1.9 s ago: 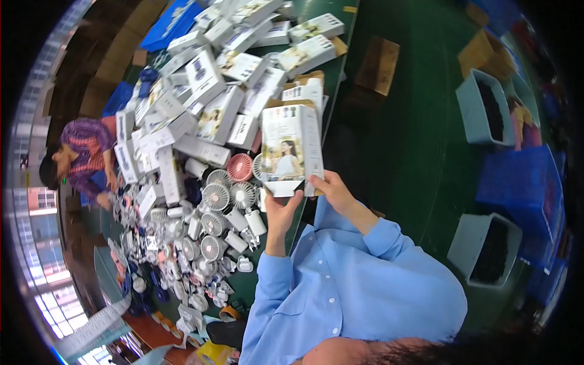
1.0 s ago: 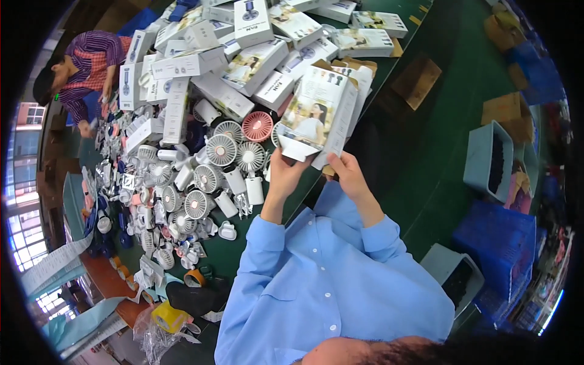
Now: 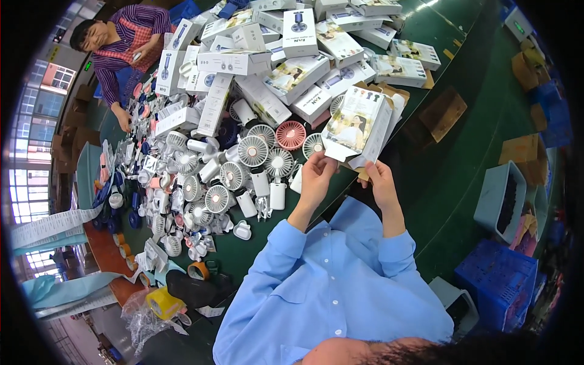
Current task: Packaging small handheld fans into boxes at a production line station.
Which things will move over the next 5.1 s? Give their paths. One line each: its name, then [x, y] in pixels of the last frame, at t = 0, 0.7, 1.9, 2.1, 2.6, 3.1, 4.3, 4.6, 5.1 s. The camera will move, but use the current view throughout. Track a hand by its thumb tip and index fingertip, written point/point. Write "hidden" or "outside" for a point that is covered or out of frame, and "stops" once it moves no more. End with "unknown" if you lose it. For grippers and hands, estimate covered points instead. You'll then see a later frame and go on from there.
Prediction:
white fan carton with woman's photo: [358, 125] [376, 121] [377, 122] [375, 119] stops
white fan carton with woman's photo: [214, 105] [214, 105] [214, 105] [214, 105] [214, 105] [214, 105] [307, 190] [313, 177] [311, 178]
left hand: [333, 159]/[333, 156] [290, 110]/[262, 88] [344, 152]/[346, 130] [341, 148]/[344, 124] [338, 141]/[340, 118] [264, 108]/[245, 95] [282, 192]/[270, 164] [289, 189]/[277, 165] [271, 183]/[273, 171]
right hand: [368, 162]/[360, 168] [379, 151]/[373, 153] [376, 152]/[371, 156] [371, 148]/[365, 152] [352, 143]/[348, 151] [384, 162]/[383, 169] [333, 163]/[330, 143] [343, 155]/[343, 143] [349, 157]/[338, 156]

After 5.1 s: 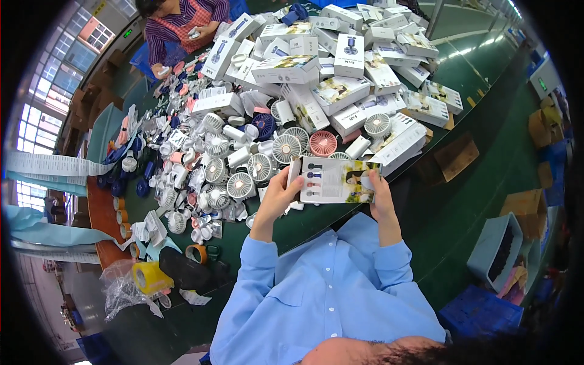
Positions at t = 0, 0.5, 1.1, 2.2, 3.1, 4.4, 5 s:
white fan carton with woman's photo: [339, 181] [342, 175] [325, 167] [267, 142] [191, 139] [319, 153] [365, 183]
navy blue handheld fan: hidden [314, 185] [299, 171] hidden hidden [194, 124] [194, 124]
left hand: [302, 176]/[304, 168] [293, 177]/[298, 165] [262, 165]/[283, 159] [252, 149]/[268, 136] [177, 150]/[196, 133] [337, 181]/[324, 165] [315, 178]/[312, 167]
right hand: [374, 170]/[363, 169] [381, 168]/[365, 168] [366, 175]/[347, 168] [354, 173]/[351, 163] [363, 176]/[360, 171] [366, 178]/[361, 162] [406, 181]/[390, 170]

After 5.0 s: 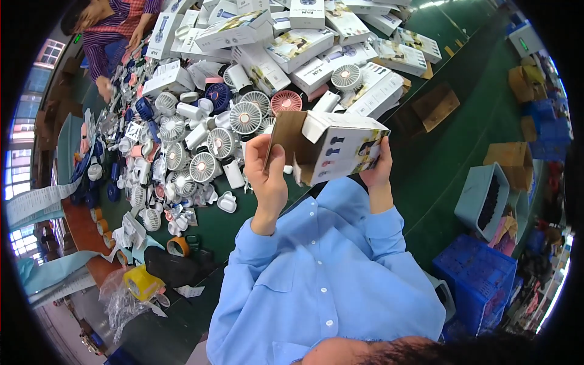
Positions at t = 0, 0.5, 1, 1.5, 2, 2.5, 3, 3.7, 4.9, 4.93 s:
white fan carton with woman's photo: [338, 148] [339, 160] [339, 145] [336, 144] [326, 149] [319, 156] [320, 159] [349, 128] [309, 113] [311, 115]
white paper leaflet: hidden hidden hidden hidden hidden hidden hidden [291, 142] [161, 198] [161, 198]
left hand: [278, 150]/[273, 138] [298, 167]/[277, 148] [285, 182]/[300, 169] [291, 176]/[293, 162] [285, 189]/[301, 173] [291, 184]/[304, 166] [298, 183]/[308, 166] [274, 168]/[277, 158] [313, 150]/[300, 127] [313, 150]/[301, 128]
right hand: [385, 138]/[366, 126] [377, 133]/[353, 125] [386, 121]/[369, 117] [386, 121]/[368, 114] [374, 122]/[360, 116] [365, 124]/[350, 122] [362, 124]/[349, 124] [390, 115]/[374, 112] [354, 148]/[344, 132] [351, 150]/[342, 134]

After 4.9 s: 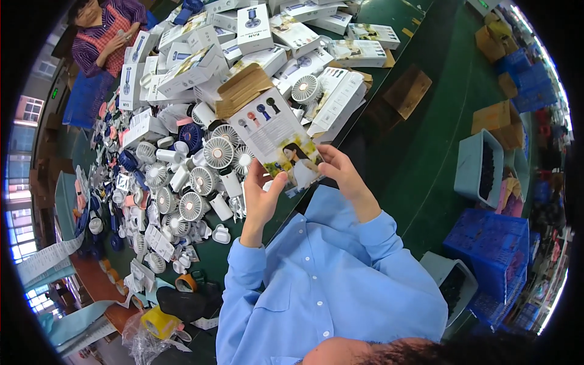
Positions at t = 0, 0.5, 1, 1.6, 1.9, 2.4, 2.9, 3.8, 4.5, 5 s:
white fan carton with woman's photo: [276, 139] [283, 131] [287, 130] [288, 126] [294, 122] [324, 134] [311, 133] [308, 135] [318, 131] [322, 129]
left hand: [284, 173]/[270, 152] [301, 177]/[289, 160] [300, 174]/[293, 163] [291, 164]/[285, 155] [296, 166]/[295, 159] [316, 173]/[317, 165] [302, 161]/[304, 163] [303, 165]/[310, 168] [296, 168]/[312, 166] [313, 177]/[307, 175]
right hand: [322, 163]/[312, 149] [319, 168]/[316, 151] [319, 167]/[319, 154] [309, 161]/[315, 148] [321, 158]/[320, 149] [342, 173]/[339, 162] [318, 183]/[342, 145] [336, 188]/[343, 142] [341, 176]/[349, 140] [348, 174]/[348, 144]

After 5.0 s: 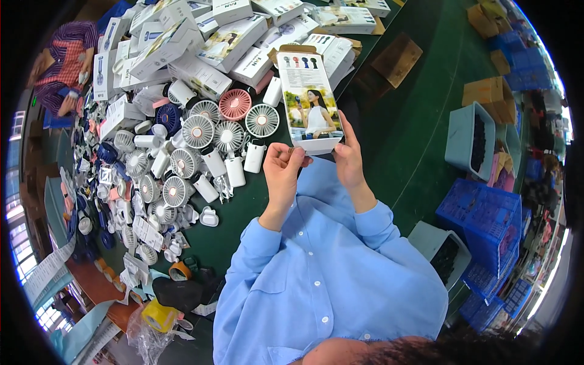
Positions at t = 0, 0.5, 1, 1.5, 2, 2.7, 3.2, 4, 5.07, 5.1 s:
white fan carton with woman's photo: [308, 99] [313, 99] [300, 111] [301, 106] [301, 103] [280, 111] [307, 111] [350, 116] [352, 76] [350, 76]
white handheld fan: [274, 89] [274, 89] [274, 89] [274, 89] [274, 89] [274, 89] [274, 89] [274, 89] [284, 60] [282, 62]
left hand: [301, 150]/[294, 148] [299, 156]/[295, 149] [278, 156]/[274, 151] [291, 161]/[293, 152] [287, 163]/[275, 143] [275, 151]/[270, 143] [279, 151]/[283, 148] [294, 139]/[320, 142] [279, 85]/[265, 76] [277, 87]/[264, 77]
right hand: [340, 146]/[338, 113] [336, 150]/[333, 118] [339, 155]/[318, 126] [334, 157]/[322, 123] [317, 175]/[325, 127] [300, 173]/[319, 127] [317, 153]/[315, 137] [345, 159]/[348, 149] [329, 100]/[334, 94] [327, 98]/[332, 92]

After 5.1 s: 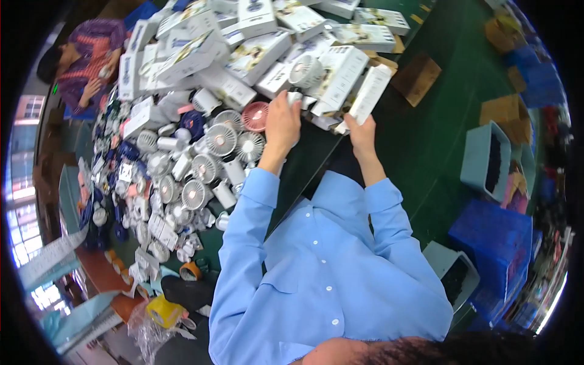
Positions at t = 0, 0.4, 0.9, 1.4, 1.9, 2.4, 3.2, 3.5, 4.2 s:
white fan carton with woman's photo: [368, 94] [353, 89] stops
white carton with blue fan picture: [226, 88] [226, 88] [226, 88] [226, 88] [223, 92] [234, 123] [322, 160] [325, 165] [327, 163]
white handheld fan: [303, 80] [209, 124] [160, 170] stops
left hand: [298, 102]/[286, 92] [222, 148]/[204, 141] [171, 175]/[156, 176] [239, 74]/[200, 71] [213, 75]/[184, 73] [218, 148]/[198, 156] [291, 177]/[273, 159] [299, 185]/[275, 169] [296, 175]/[280, 149]
right hand: [346, 115]/[351, 109] [335, 104]/[341, 102] [345, 114]/[364, 106] [359, 157]/[372, 145] [348, 169]/[356, 156] [336, 163]/[337, 146] [356, 167]/[366, 142] [360, 168]/[367, 143] [360, 173]/[367, 151]

